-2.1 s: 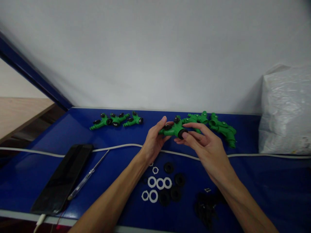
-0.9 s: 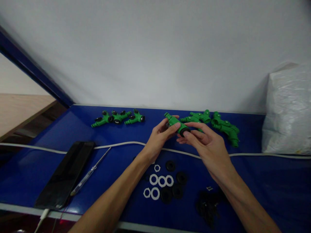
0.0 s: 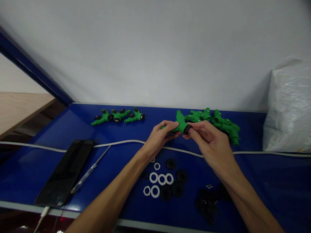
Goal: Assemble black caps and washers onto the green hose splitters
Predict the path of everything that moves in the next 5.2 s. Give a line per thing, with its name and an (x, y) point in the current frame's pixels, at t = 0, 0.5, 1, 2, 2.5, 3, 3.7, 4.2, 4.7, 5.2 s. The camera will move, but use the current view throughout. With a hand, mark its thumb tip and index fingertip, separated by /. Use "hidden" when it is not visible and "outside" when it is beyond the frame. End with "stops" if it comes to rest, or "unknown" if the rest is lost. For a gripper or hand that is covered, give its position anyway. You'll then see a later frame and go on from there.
green hose splitter with black cap: (181, 124) (182, 124) (180, 123) (176, 124) (178, 126) (180, 125) (178, 124) (172, 126) (165, 129) (160, 127)
left hand: (179, 122)/(176, 127) (179, 123)/(182, 120) (179, 130)/(179, 117) (178, 130)/(175, 120) (181, 122)/(182, 125) (181, 123)/(174, 120) (174, 120)/(173, 120) (178, 131)/(174, 124) (172, 136)/(163, 120) (164, 136)/(156, 115)
right hand: (187, 129)/(187, 128) (188, 126)/(187, 122) (184, 129)/(186, 125) (184, 128)/(182, 123) (183, 129)/(182, 122) (183, 131)/(186, 122) (184, 129)/(184, 122) (176, 136)/(179, 129) (173, 144)/(171, 139) (178, 137)/(174, 137)

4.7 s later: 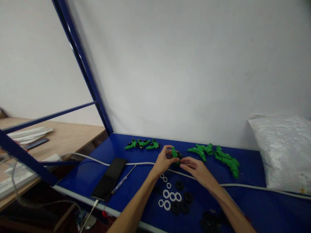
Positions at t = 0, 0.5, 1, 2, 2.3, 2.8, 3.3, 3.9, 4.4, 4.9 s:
green hose splitter with black cap: (175, 155) (172, 154) (153, 152) (146, 153) stops
green hose splitter: (199, 151) (199, 151) (199, 151) (199, 151) (190, 154) (182, 149) (184, 150) stops
small black valve knob: hidden hidden hidden hidden hidden hidden hidden (220, 205) (187, 147) (192, 151)
left hand: (180, 160)/(174, 149) (175, 161)/(170, 145) (159, 157)/(152, 144) (183, 153)/(184, 155) (183, 154)/(186, 160) (185, 150)/(186, 151) (184, 151)/(181, 147) (183, 149)/(181, 146) (185, 153)/(183, 149) (186, 152)/(186, 153)
right hand: (180, 165)/(180, 163) (184, 161)/(182, 162) (185, 160)/(183, 161) (202, 158)/(205, 161) (198, 154)/(201, 158) (190, 155)/(194, 158) (222, 206)/(219, 201) (233, 225)/(219, 210) (188, 148)/(189, 145) (194, 148)/(194, 150)

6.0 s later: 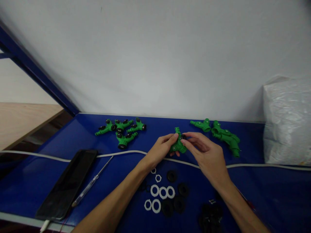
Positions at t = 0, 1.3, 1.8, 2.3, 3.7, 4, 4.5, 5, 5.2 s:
green hose splitter: (178, 144) (178, 140) (176, 139) (175, 137) (176, 140) (177, 140) (177, 141) (177, 143) (178, 145)
left hand: (181, 133)/(186, 141) (184, 138)/(183, 140) (179, 134)/(180, 138) (177, 132)/(179, 137) (179, 133)/(182, 137) (179, 133)/(181, 136) (180, 133)/(184, 134) (177, 132)/(184, 136) (179, 134)/(184, 138)
right hand: (182, 140)/(183, 135) (182, 143)/(181, 140) outside outside/(222, 214) (236, 230)/(214, 214) (220, 214)/(204, 211) (228, 223)/(209, 216) (183, 137)/(182, 136) (182, 137)/(181, 137)

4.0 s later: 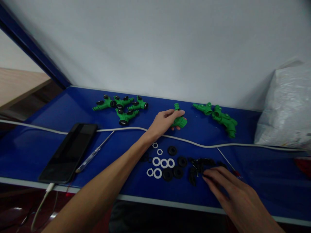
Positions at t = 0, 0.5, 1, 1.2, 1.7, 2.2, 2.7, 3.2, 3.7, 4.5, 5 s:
red-handled screwdriver: (235, 171) (235, 171) (235, 171) (235, 171) (235, 171) (235, 171) (235, 171) (235, 171) (228, 154) (213, 120) (210, 121)
left hand: (184, 111)/(185, 115) (186, 110)/(187, 113) (184, 109)/(188, 116) (185, 111)/(187, 117) (186, 109)/(189, 117) (187, 111)/(188, 117) (191, 113)/(191, 118) (190, 115)/(189, 116) (187, 112)/(186, 115) (184, 110)/(186, 117) (184, 111)/(186, 117)
right hand: (212, 179)/(198, 177) (221, 184)/(204, 180) (189, 114)/(187, 113) (188, 114)/(186, 115) (189, 116)/(187, 116) (191, 119)/(184, 117) (190, 118)/(186, 118) (212, 118)/(207, 114) unknown

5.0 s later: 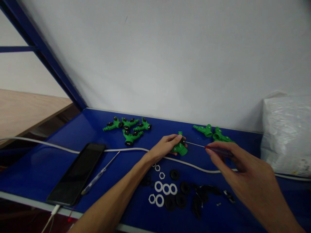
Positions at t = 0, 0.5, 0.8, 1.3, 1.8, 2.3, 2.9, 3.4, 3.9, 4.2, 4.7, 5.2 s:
red-handled screwdriver: (207, 148) (205, 148) (199, 155) (199, 157) (201, 155) (200, 153) (199, 141) (198, 144) (200, 146) (200, 150) stops
right hand: (210, 152)/(208, 148) (208, 153)/(206, 147) (204, 162)/(194, 157) (218, 170)/(198, 163) (228, 170)/(202, 161) (217, 164)/(199, 156) (208, 144)/(196, 140) (208, 143)/(193, 143) (226, 155)/(200, 148) (229, 163)/(199, 153) (224, 160)/(198, 149) (211, 157)/(196, 151)

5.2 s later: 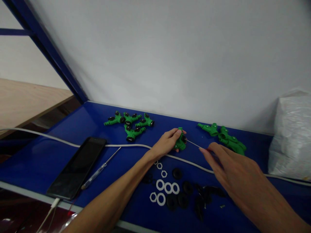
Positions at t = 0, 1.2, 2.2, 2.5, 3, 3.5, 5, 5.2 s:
red-handled screwdriver: (205, 150) (209, 147) (210, 150) (207, 146) (207, 146) (207, 147) (209, 145) (207, 142)
left hand: (185, 130)/(188, 134) (189, 133)/(188, 137) (189, 133)/(188, 136) (188, 133)/(187, 137) (189, 134)/(188, 136) (189, 134)/(188, 136) (180, 128)/(185, 132) (180, 129)/(184, 132)
right hand: (219, 158)/(202, 150) (221, 152)/(206, 150) (211, 153)/(203, 146) (226, 154)/(204, 147) (205, 147)/(209, 152) (211, 148)/(212, 152) (220, 152)/(205, 145) (222, 150)/(205, 149)

